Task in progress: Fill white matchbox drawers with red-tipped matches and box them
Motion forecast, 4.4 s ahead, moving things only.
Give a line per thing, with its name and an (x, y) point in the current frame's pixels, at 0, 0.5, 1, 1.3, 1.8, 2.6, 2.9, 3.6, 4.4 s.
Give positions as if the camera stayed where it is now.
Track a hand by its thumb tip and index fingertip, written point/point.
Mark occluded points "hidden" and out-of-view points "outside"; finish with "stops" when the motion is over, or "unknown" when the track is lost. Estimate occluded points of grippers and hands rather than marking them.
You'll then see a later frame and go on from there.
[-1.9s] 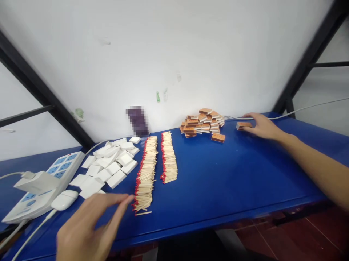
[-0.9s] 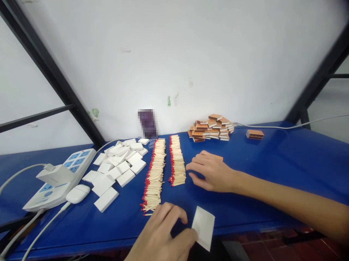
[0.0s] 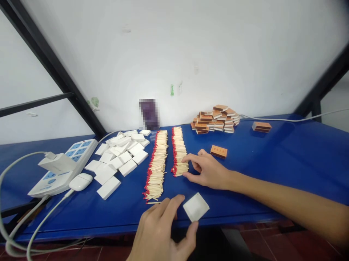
white matchbox drawer: (196, 207) (198, 209) (201, 219) (201, 219) (203, 218) (199, 209) (199, 210) (198, 217) (192, 212)
left hand: (186, 220)/(184, 197) (190, 223)/(192, 205) (193, 229)/(195, 208) (191, 230)/(192, 207) (194, 227)/(197, 207) (190, 220)/(192, 200) (190, 221)/(192, 201) (188, 227)/(192, 206) (182, 221)/(185, 199)
right hand: (185, 174)/(183, 166) (184, 176)/(178, 169) (184, 177)/(179, 172) (187, 171)/(184, 168) (188, 171)/(187, 172) (188, 171)/(190, 173) (192, 177)/(193, 179) (191, 178)/(191, 177) (193, 178)/(196, 177)

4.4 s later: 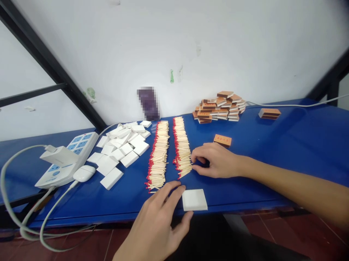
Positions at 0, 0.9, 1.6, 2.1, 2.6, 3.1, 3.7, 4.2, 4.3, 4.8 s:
small bunch of red-tipped matches: (185, 173) (185, 174) (185, 176) (185, 177) (186, 176) (187, 176) stops
left hand: (184, 209)/(187, 188) (187, 212)/(188, 195) (186, 213)/(187, 196) (187, 213)/(186, 195) (187, 211)/(186, 194) (187, 211)/(186, 191) (188, 209)/(184, 188) (187, 209)/(186, 191) stops
right hand: (195, 167)/(198, 167) (193, 173)/(187, 172) (192, 179)/(189, 182) (194, 180)/(193, 184) (193, 178)/(194, 182) (193, 178)/(192, 183) (192, 180)/(192, 185) (193, 176)/(191, 180) stops

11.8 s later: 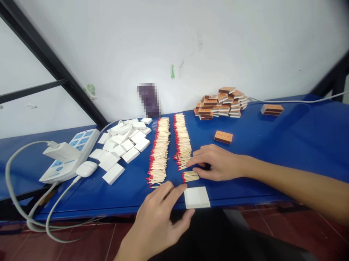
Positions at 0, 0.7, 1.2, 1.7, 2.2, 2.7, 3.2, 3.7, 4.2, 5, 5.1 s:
white matchbox drawer: (197, 198) (197, 197) (196, 198) (197, 205) (196, 198) (195, 194) (194, 194) (194, 193) (193, 199) stops
small bunch of red-tipped matches: (191, 176) (191, 176) (190, 176) (190, 175) (190, 174) (192, 175) (193, 178) (193, 195) (194, 204) stops
left hand: (188, 205)/(188, 187) (188, 205)/(188, 187) (188, 205)/(187, 186) (188, 214)/(189, 197) (186, 205)/(186, 189) (187, 202)/(186, 186) (187, 200)/(185, 188) (191, 202)/(185, 188) (185, 209)/(183, 197) (188, 211)/(182, 198) (188, 210)/(183, 197)
right hand: (195, 170)/(187, 172) (196, 171)/(186, 171) (197, 171)/(191, 175) (192, 185)/(193, 176) (191, 177)/(190, 178) (191, 179)/(195, 177) (194, 184)/(194, 183) (194, 192)/(192, 187) (195, 174)/(187, 173) (194, 174)/(195, 178) (195, 177)/(194, 178)

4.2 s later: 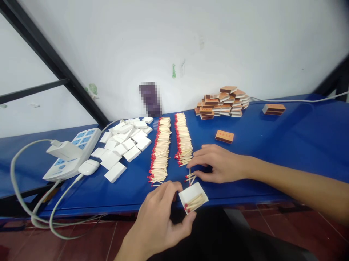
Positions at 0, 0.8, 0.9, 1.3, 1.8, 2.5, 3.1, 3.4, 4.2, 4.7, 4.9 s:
white matchbox drawer: (194, 198) (194, 200) (193, 199) (196, 197) (196, 196) (193, 192) (194, 192) (194, 192) (191, 189) stops
small bunch of red-tipped matches: (195, 202) (194, 201) (193, 200) (196, 201) (197, 200) (194, 195) (195, 194) (195, 194) (192, 192) stops
left hand: (186, 207)/(184, 195) (189, 209)/(184, 197) (189, 209)/(184, 196) (186, 206)/(187, 194) (187, 206)/(186, 192) (188, 199)/(186, 189) stops
right hand: (196, 173)/(188, 172) (195, 173)/(196, 177) (196, 176)/(195, 177) (194, 175)/(194, 175) (197, 174)/(199, 175) (199, 192)/(199, 194) (204, 188)/(207, 189) (209, 193)/(210, 192) (194, 188)/(194, 188) (198, 189)/(200, 190) (200, 196)/(198, 196)

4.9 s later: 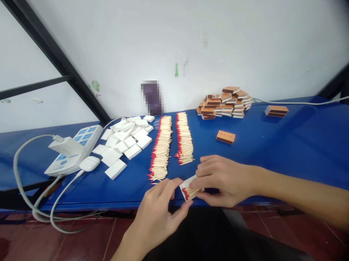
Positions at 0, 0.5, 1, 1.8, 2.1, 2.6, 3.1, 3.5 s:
right hand: (200, 195)/(197, 195) (201, 196)/(196, 199) (201, 197)/(195, 199) (204, 201)/(197, 205) (205, 198)/(194, 202) (204, 194)/(195, 199) (200, 191)/(198, 197) (197, 174)/(196, 176)

